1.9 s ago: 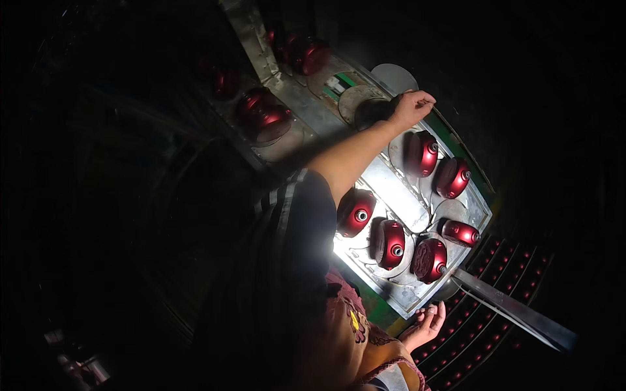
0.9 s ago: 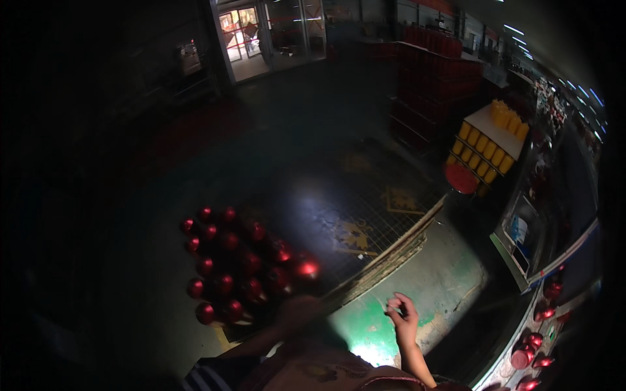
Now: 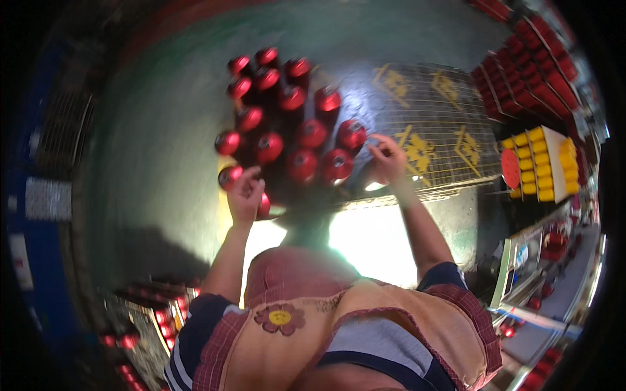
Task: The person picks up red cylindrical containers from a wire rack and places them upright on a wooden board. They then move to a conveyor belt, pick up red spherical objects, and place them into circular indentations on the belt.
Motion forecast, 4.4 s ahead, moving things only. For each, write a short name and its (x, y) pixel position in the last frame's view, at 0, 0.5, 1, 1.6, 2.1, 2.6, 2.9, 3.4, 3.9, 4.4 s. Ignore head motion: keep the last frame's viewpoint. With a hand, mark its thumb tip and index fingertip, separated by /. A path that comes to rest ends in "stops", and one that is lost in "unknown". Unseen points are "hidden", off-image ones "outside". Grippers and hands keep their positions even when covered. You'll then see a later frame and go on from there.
pair of red bottles: (245, 191) (204, 205) (127, 180) (110, 92) (153, 32) outside outside outside outside outside
pair of red bottles: (321, 167) (344, 185) (223, 200) (143, 88) (189, 17) outside outside outside outside (486, 3)
left hand: (262, 183)/(258, 170) (243, 182)/(241, 170) (162, 203)/(163, 195) (128, 115)/(127, 114) (155, 59)/(155, 60) outside outside outside outside outside
right hand: (368, 146)/(370, 137) (345, 170)/(341, 156) (266, 214)/(278, 190) (150, 97)/(151, 86) (194, 23)/(199, 18) outside outside outside outside (490, 9)/(491, 9)

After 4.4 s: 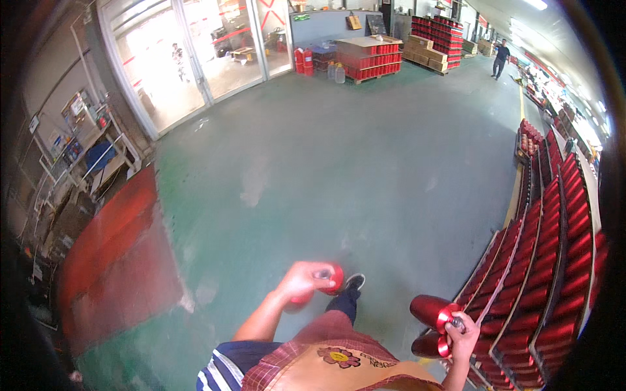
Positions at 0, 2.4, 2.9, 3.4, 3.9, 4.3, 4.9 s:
pair of red bottles: (321, 284) (601, 168) (602, 174) stops

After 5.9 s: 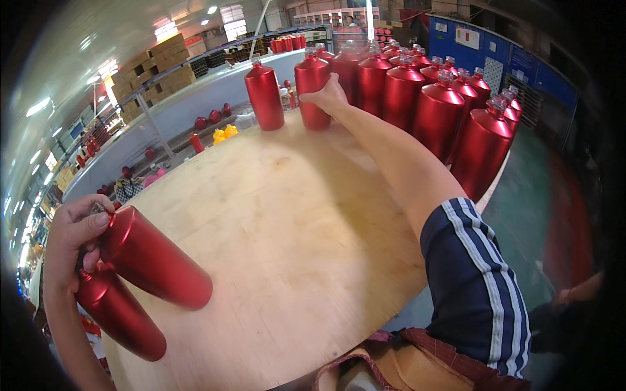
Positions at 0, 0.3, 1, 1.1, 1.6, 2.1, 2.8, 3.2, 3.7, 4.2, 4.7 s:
pair of red bottles: (140, 282) (141, 278) (150, 185) (172, 157) (216, 128) (211, 131) (209, 128) (209, 125) (208, 124) (257, 112) hidden
left hand: (105, 214)/(106, 216) (104, 208)/(104, 213) (131, 97)/(131, 110) (165, 79)/(164, 89) (219, 76)/(214, 80) (217, 78)/(214, 83) (193, 96)/(185, 101) (194, 117)/(187, 111) (194, 119)/(187, 110) (194, 87)/(182, 61) (486, 264)/(478, 261)
right hand: (301, 99)/(325, 78) (284, 94)/(309, 73) (278, 103)/(296, 101) (271, 100)/(287, 101) (561, 238)/(560, 206) (529, 254)/(529, 246) (516, 256)/(513, 250) (513, 250)/(510, 244) (514, 266)/(512, 262) (519, 254)/(515, 249) (523, 213)/(517, 210)

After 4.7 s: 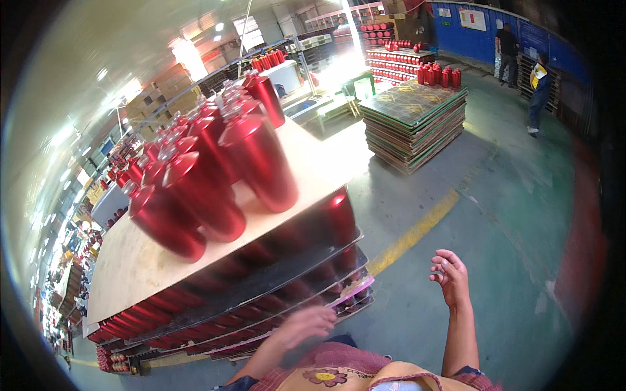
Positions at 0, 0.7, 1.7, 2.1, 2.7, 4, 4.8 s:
red metallic bottle: hidden (277, 92) (278, 91) (452, 239) outside (155, 161) (181, 151)
red metallic bottle: (266, 100) (266, 100) (251, 102) (372, 144) (387, 379) (237, 330) (258, 332)
left hand: (320, 321)/(328, 313) (409, 193)/(408, 190) (269, 77)/(258, 73) (498, 167)/(488, 193) unknown
right hand: (443, 259)/(439, 251) (446, 154)/(443, 152) (260, 113)/(251, 101) (390, 148)/(366, 156) (432, 355)/(378, 390) (220, 360)/(224, 326) (227, 359)/(248, 328)

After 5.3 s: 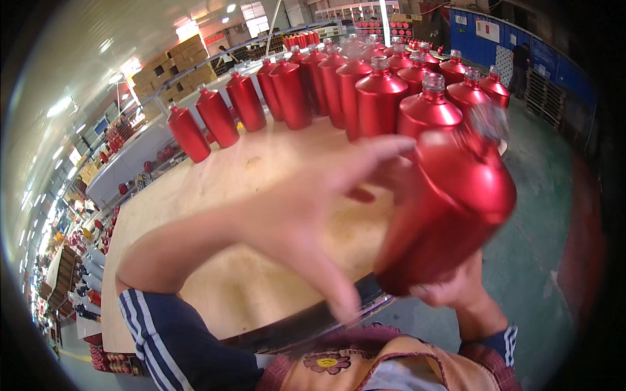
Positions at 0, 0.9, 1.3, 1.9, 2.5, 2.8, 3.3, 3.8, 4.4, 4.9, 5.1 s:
red metallic bottle: (445, 215) (254, 109) (256, 113) (256, 113) hidden hidden hidden hidden hidden hidden hidden
left hand: (362, 275)/(394, 122) (267, 95)/(232, 103) (250, 49)/(238, 43) (257, 68)/(257, 64) (245, 45)/(244, 45) unknown
right hand: (407, 297)/(422, 219) (493, 243)/(501, 217) (504, 218)/(509, 201) (504, 219)/(507, 207) (504, 232)/(509, 218) (498, 210)/(498, 199) (520, 184)/(516, 177) (554, 221)/(554, 222) (528, 136)/(527, 136) (503, 92)/(502, 92) (491, 82)/(491, 80)

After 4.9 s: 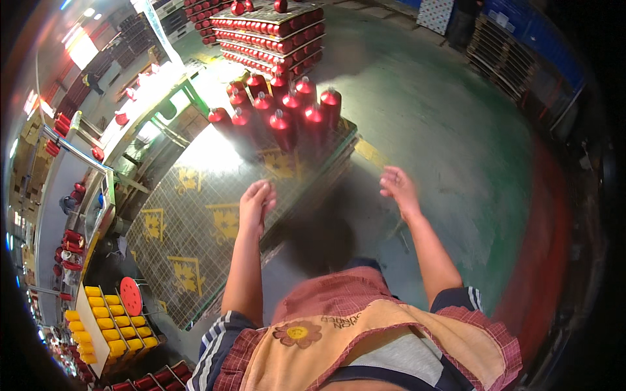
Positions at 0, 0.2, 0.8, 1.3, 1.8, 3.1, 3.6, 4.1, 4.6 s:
pair of red bottles: (274, 121) (274, 121) (274, 121) (286, 135) (312, 305) hidden hidden hidden hidden
pair of red bottles: (319, 102) (319, 102) (319, 102) (331, 98) hidden hidden hidden hidden hidden
left hand: (266, 187)/(269, 183) (269, 121)/(268, 119) (287, 112)/(274, 105) (286, 123)/(277, 121) (307, 300)/(297, 301) unknown
right hand: (383, 181)/(384, 170) (356, 116)/(357, 104) (306, 96)/(303, 89) (325, 91)/(323, 87) (362, 145)/(352, 139) unknown

